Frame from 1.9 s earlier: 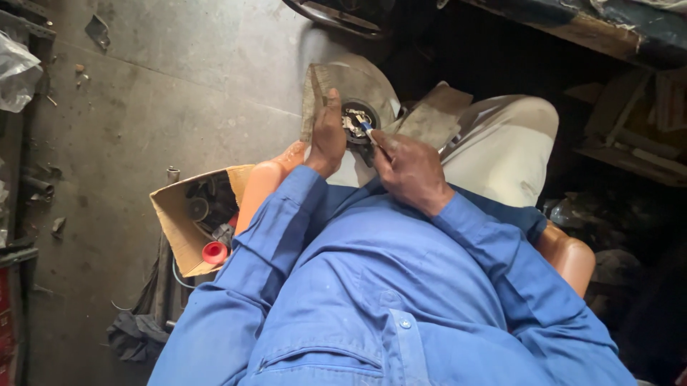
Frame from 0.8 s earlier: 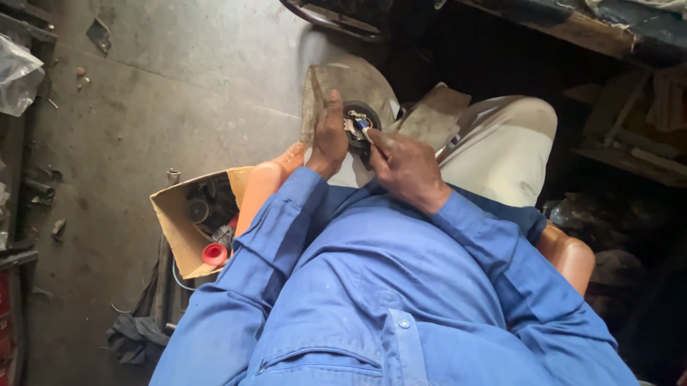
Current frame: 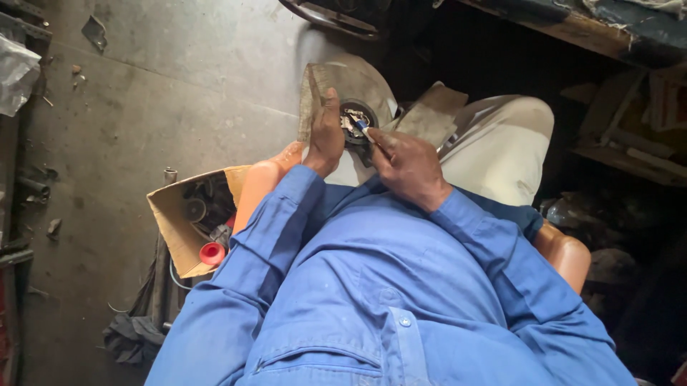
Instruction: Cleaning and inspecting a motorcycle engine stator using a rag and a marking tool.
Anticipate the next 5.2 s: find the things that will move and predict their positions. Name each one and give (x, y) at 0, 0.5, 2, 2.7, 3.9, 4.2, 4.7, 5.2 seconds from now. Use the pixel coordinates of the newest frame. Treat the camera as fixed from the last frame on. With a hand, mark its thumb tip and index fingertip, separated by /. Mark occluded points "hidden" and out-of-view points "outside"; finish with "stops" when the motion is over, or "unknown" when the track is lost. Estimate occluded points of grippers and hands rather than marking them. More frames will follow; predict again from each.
round black stator housing: (355, 121) (353, 123) (361, 135) (366, 132) (370, 136) (367, 135) (372, 143) (371, 148)
white and blue utility knife: (367, 132) (368, 134) (381, 147) (386, 148) (395, 148) (404, 147) (421, 153) (416, 166)
left hand: (329, 91)/(341, 93) (326, 89)/(319, 72) (342, 101)/(367, 116) (346, 99)/(372, 115) (343, 92)/(375, 117) (337, 91)/(375, 119) (338, 99)/(380, 124) (342, 100)/(381, 135)
right hand: (376, 149)/(369, 131) (380, 154)/(373, 135) (390, 156)/(384, 147) (398, 160)/(393, 146) (400, 162)/(399, 148) (404, 154)/(409, 134) (401, 155)/(402, 146) (399, 162)/(400, 152)

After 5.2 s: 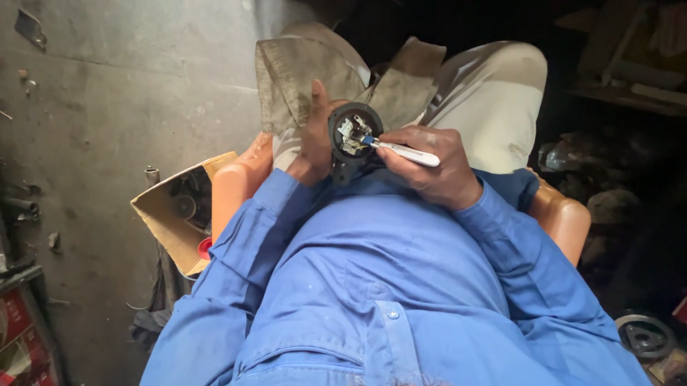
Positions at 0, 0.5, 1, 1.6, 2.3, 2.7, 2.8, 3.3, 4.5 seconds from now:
left hand: (313, 86)/(365, 115) (321, 86)/(363, 115) (321, 88)/(365, 117) stops

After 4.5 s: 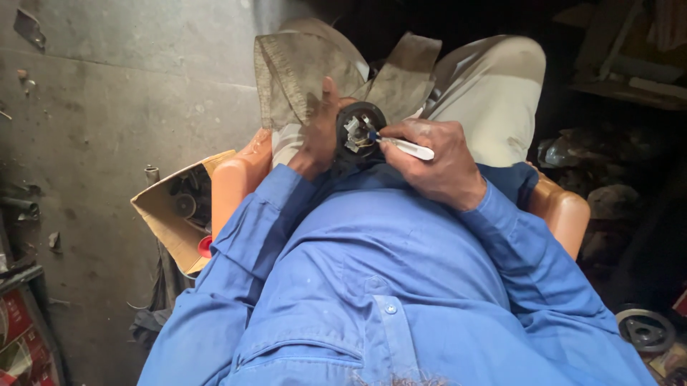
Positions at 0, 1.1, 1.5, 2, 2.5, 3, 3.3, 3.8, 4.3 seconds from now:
round black stator housing: (361, 130) (362, 130) (360, 129) (359, 129) (360, 124) (355, 122) (375, 96) outside (355, 130)
white and blue utility knife: (401, 145) (398, 150) (400, 141) (404, 135) (399, 138) (422, 129) (459, 115) (497, 112) (474, 118)
left hand: (325, 84)/(368, 115) (331, 83)/(368, 116) (331, 83)/(369, 114) (328, 82)/(368, 112) (328, 82)/(368, 112) (321, 80)/(362, 103) (404, 117)/(384, 75) outside (310, 82)/(365, 103)
right hand: (383, 148)/(379, 132) (383, 151)/(376, 136) (385, 146)/(379, 132) (387, 140)/(385, 128) (384, 141)/(380, 125) (398, 134)/(394, 118) (444, 110)/(443, 94) (475, 101)/(481, 85) (467, 121)/(456, 108)

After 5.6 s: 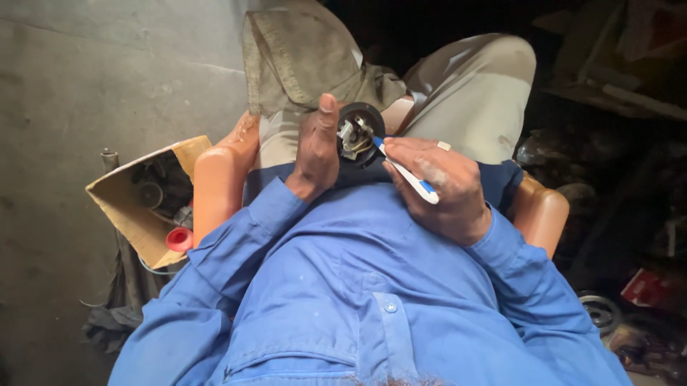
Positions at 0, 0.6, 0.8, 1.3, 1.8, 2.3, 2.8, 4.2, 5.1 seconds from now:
round black stator housing: (357, 134) (354, 130) (352, 131) (350, 131) (356, 136) (356, 137) (358, 145) stops
white and blue utility knife: (405, 170) (409, 173) (414, 168) (437, 152) (433, 143) (430, 152) (424, 158) (430, 139) (419, 153)
left hand: (320, 100)/(350, 129) (313, 101)/(352, 124) (309, 102)/(352, 121) (300, 102)/(351, 111) (308, 107)/(355, 112) (310, 109)/(358, 117) (315, 110)/(366, 127) (329, 110)/(348, 142) (328, 102)/(338, 137)
right hand: (386, 165)/(389, 149) (390, 166)/(390, 150) (392, 162)/(395, 149) (411, 153)/(412, 138) (408, 144)/(415, 136) (408, 145)/(413, 143) (400, 155)/(405, 149) (405, 138)/(405, 130) (398, 153)/(398, 145)

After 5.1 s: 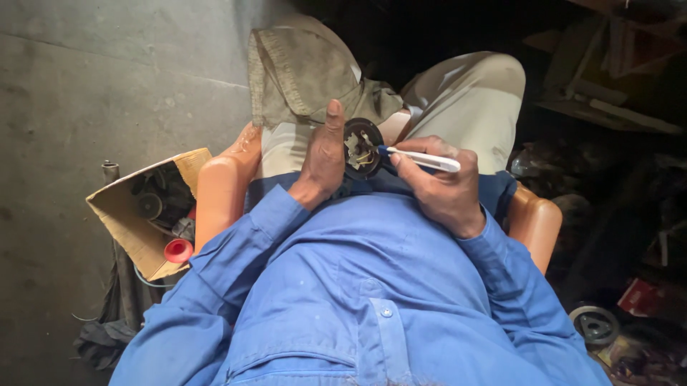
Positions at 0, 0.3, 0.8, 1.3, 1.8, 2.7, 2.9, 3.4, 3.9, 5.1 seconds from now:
round black stator housing: (361, 148) (359, 145) (356, 138) (352, 135) (351, 136) (352, 135) (351, 136) (351, 135) (351, 136) (357, 118)
white and blue utility knife: (419, 158) (416, 161) (417, 148) (416, 145) (411, 146) (395, 161) (388, 165) (390, 166) (385, 167) (525, 93)
left hand: (332, 106)/(339, 141) (321, 100)/(347, 125) (341, 108)/(365, 136) (350, 128)/(363, 135) (352, 132)/(361, 134) (352, 130)/(359, 134) (352, 131)/(360, 135) (351, 129)/(360, 135) (351, 130)/(359, 133) (357, 108)/(368, 110)
right hand: (398, 157)/(398, 149) (394, 161)/(393, 148) (399, 150)/(398, 137) (399, 147)/(398, 134) (392, 148)/(391, 135) (382, 162)/(377, 147) (379, 165)/(372, 149) (379, 168)/(371, 151) (376, 169)/(369, 151) (525, 83)/(553, 53)

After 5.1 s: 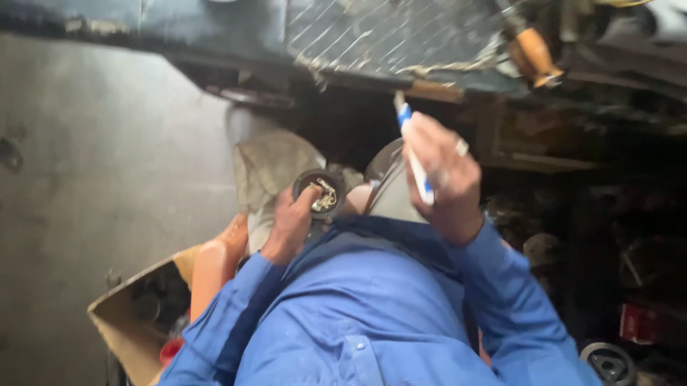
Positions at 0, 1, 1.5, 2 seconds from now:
round black stator housing: (319, 194) outside outside outside
white and blue utility knife: (414, 152) outside stops
left hand: (317, 186)/(327, 187) outside outside outside
right hand: (406, 146)/(405, 126) outside unknown

